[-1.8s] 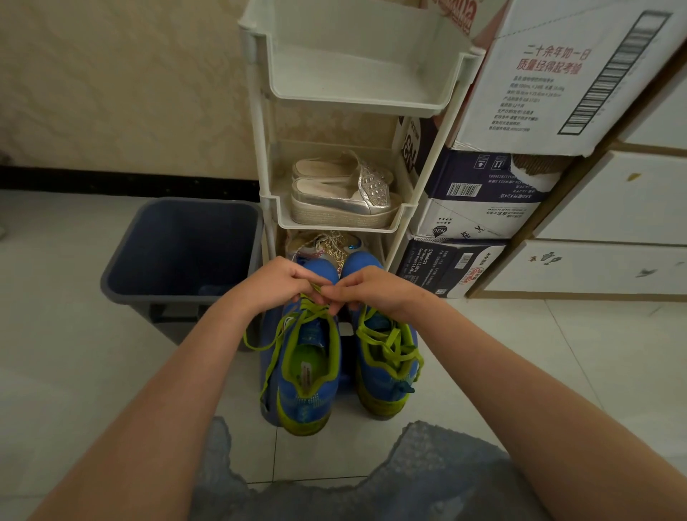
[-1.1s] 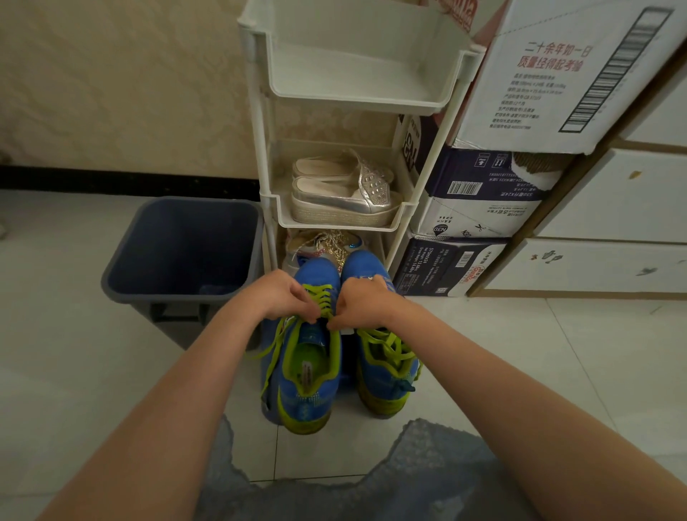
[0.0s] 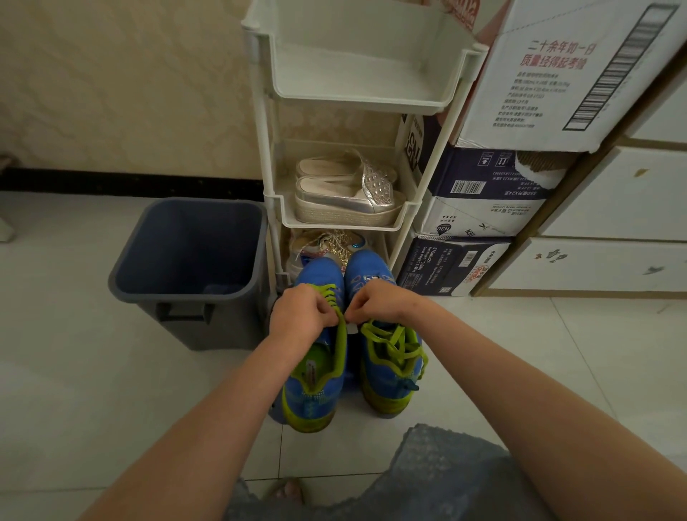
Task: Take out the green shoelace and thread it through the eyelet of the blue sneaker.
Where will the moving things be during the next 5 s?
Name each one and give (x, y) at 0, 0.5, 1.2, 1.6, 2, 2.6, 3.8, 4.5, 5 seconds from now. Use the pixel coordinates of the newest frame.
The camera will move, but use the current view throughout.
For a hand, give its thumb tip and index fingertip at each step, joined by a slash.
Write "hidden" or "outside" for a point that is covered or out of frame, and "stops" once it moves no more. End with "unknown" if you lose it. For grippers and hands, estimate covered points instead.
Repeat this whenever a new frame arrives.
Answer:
green shoelace: (333, 303) (316, 312) (318, 309) (319, 310) (329, 307) (333, 307) (321, 309) stops
left hand: (336, 316)/(334, 313) (303, 300)/(300, 294) (305, 308)/(304, 311) (305, 315)/(308, 311) (328, 319)/(327, 312) (332, 318)/(330, 306) (319, 308)/(322, 303) (315, 313)/(297, 319) (325, 329)/(327, 295)
right hand: (347, 318)/(346, 319) (364, 266)/(361, 274) (343, 315)/(345, 315) (364, 315)/(360, 310) (339, 315)/(343, 320) (348, 316)/(349, 309) (341, 317)/(338, 315) (339, 319)/(345, 319) (311, 264)/(310, 276)

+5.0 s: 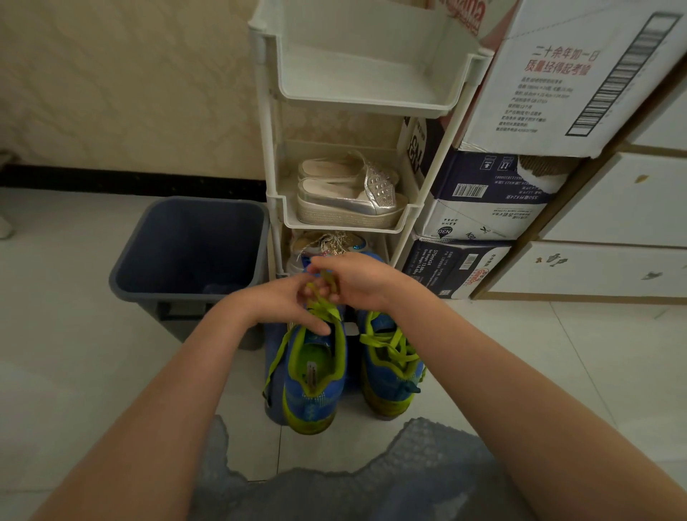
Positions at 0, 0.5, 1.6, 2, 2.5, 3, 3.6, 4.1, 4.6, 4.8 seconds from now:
green shoelace: (323, 308) (321, 304) hidden hidden hidden (348, 309) stops
green shoelace: (392, 343) (392, 343) (393, 337) (393, 339) (390, 334) (392, 306) (385, 305) (407, 280) (383, 284) (386, 289)
left hand: (327, 330)/(329, 296) (312, 286)/(313, 298) (375, 311)/(368, 310) (363, 312)/(366, 309) (365, 311)/(365, 306) (385, 254)/(393, 263) (371, 223)/(383, 228) (353, 220)/(364, 222) (370, 210)/(380, 208) (362, 210)/(373, 205)
right hand: (313, 265)/(312, 277) (319, 244)/(322, 234) (381, 290)/(381, 297) (370, 301)/(370, 298) (373, 292)/(379, 290) (423, 222)/(423, 232) (391, 248)/(390, 290) (439, 210)/(435, 183) (396, 277)/(373, 271) (372, 280)/(367, 286)

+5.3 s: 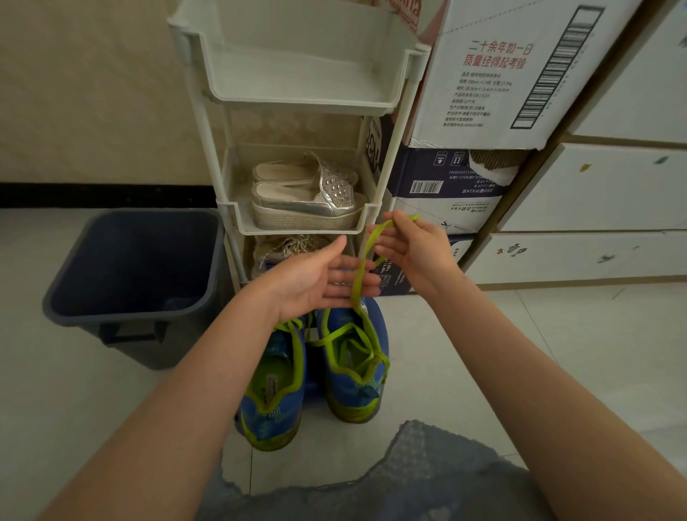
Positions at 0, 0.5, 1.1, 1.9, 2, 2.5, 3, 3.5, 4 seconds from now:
green shoelace: (357, 290) (364, 287) (367, 289) (368, 300) (368, 299) (370, 301) (369, 299) (369, 299) (361, 298)
left hand: (348, 239)/(375, 267) (353, 256)/(356, 253) (302, 276)/(309, 267) (325, 290)/(349, 306) (326, 288)/(348, 304) (335, 285)/(338, 279) stops
right hand: (394, 210)/(379, 217) (393, 236)/(403, 252) (367, 241)/(362, 248) (367, 245)/(366, 248) (359, 266)/(360, 267) (362, 270)/(364, 284) (359, 272)/(365, 287) (355, 277)/(357, 286) (353, 280)/(353, 287)

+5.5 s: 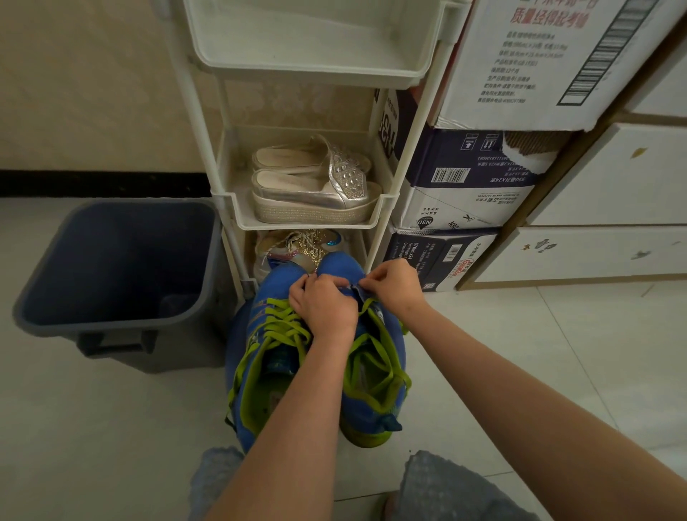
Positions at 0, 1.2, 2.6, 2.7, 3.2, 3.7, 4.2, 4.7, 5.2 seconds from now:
green shoelace: (369, 305) (372, 305) (372, 307) (372, 305) (371, 305) (352, 312) (353, 310) (345, 308) (346, 306)
left hand: (342, 291)/(345, 277) (349, 286)/(349, 276) (343, 282)/(345, 279) (347, 284)/(344, 278) (345, 280)/(344, 279) (314, 271)/(317, 269) (342, 291)/(332, 299) (336, 286)/(327, 283) (303, 276)/(308, 277)
right hand: (364, 281)/(364, 284) (364, 287)/(361, 286) (365, 286)/(362, 286) (365, 285)/(361, 286) (362, 285)/(359, 281) (327, 279)/(329, 273) (348, 278)/(343, 281) (341, 279)/(335, 280) (360, 266)/(352, 262)

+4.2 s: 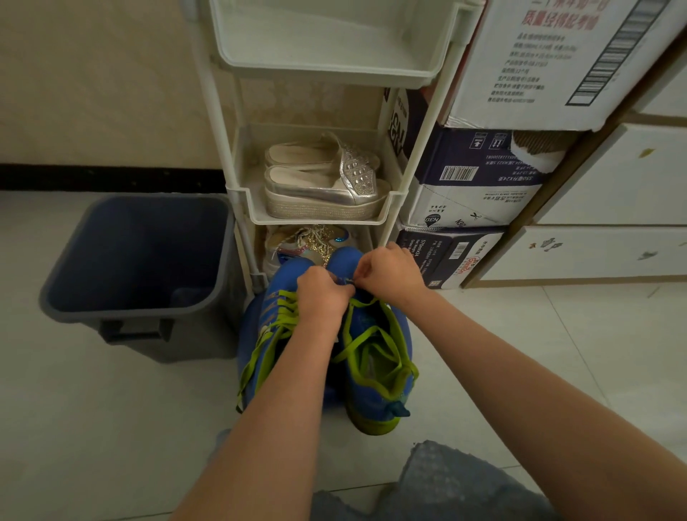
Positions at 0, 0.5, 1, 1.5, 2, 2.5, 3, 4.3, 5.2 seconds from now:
green shoelace: (362, 303) (354, 301) (355, 299) (346, 296) (350, 294) (358, 297) (355, 295) (359, 315) (359, 312)
blue sneaker with green trim: (370, 342) (369, 342) (368, 339) (368, 339) (368, 339) (369, 339) (367, 337) (359, 359) (359, 358)
left hand: (351, 284)/(342, 293) (346, 280)/(337, 277) (314, 270)/(318, 271) (232, 250)/(235, 244) (277, 252)/(291, 240) (334, 275)/(334, 271) (282, 269)/(272, 262) (323, 286)/(326, 295) (329, 282)/(326, 289)
right hand: (358, 273)/(353, 275) (350, 273)/(344, 274) (369, 261)/(362, 257) (373, 276)/(370, 275) (382, 267)/(377, 271) (374, 278)/(375, 277) (374, 276)/(384, 292) (375, 310)/(380, 315) (378, 299)/(381, 310)

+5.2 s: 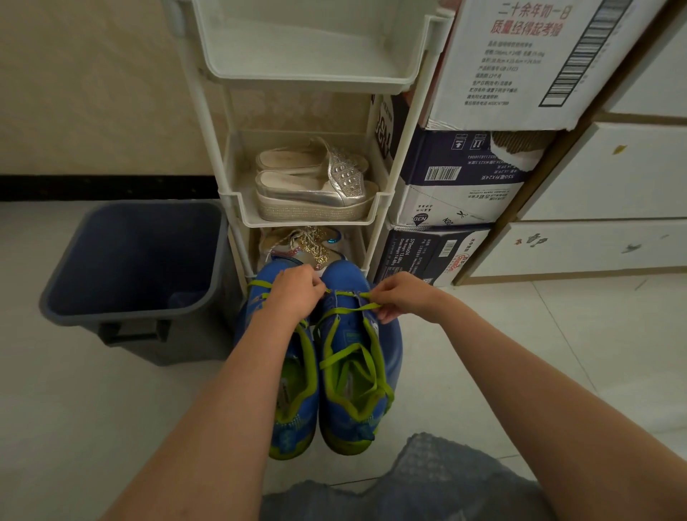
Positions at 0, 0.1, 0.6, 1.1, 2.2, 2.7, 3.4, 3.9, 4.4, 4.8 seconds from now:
green shoelace: (349, 308) (351, 308) (349, 307) (350, 306) (357, 311) (369, 322) stops
left hand: (320, 280)/(317, 288) (320, 279)/(315, 286) (316, 286)/(321, 281) (316, 282)/(321, 293) (313, 280)/(322, 287) (324, 282)/(327, 289) (320, 280)/(314, 296) (315, 284)/(323, 287) (322, 300)/(327, 295) (327, 290)/(327, 290)
right hand: (368, 296)/(370, 307) (370, 297)/(370, 307) (365, 296)/(366, 302) (364, 296)/(365, 302) (383, 277)/(381, 272) (376, 277)/(371, 278) (366, 289)/(372, 294) (367, 290)/(364, 289) (369, 305)/(362, 291) (363, 294)/(362, 293)

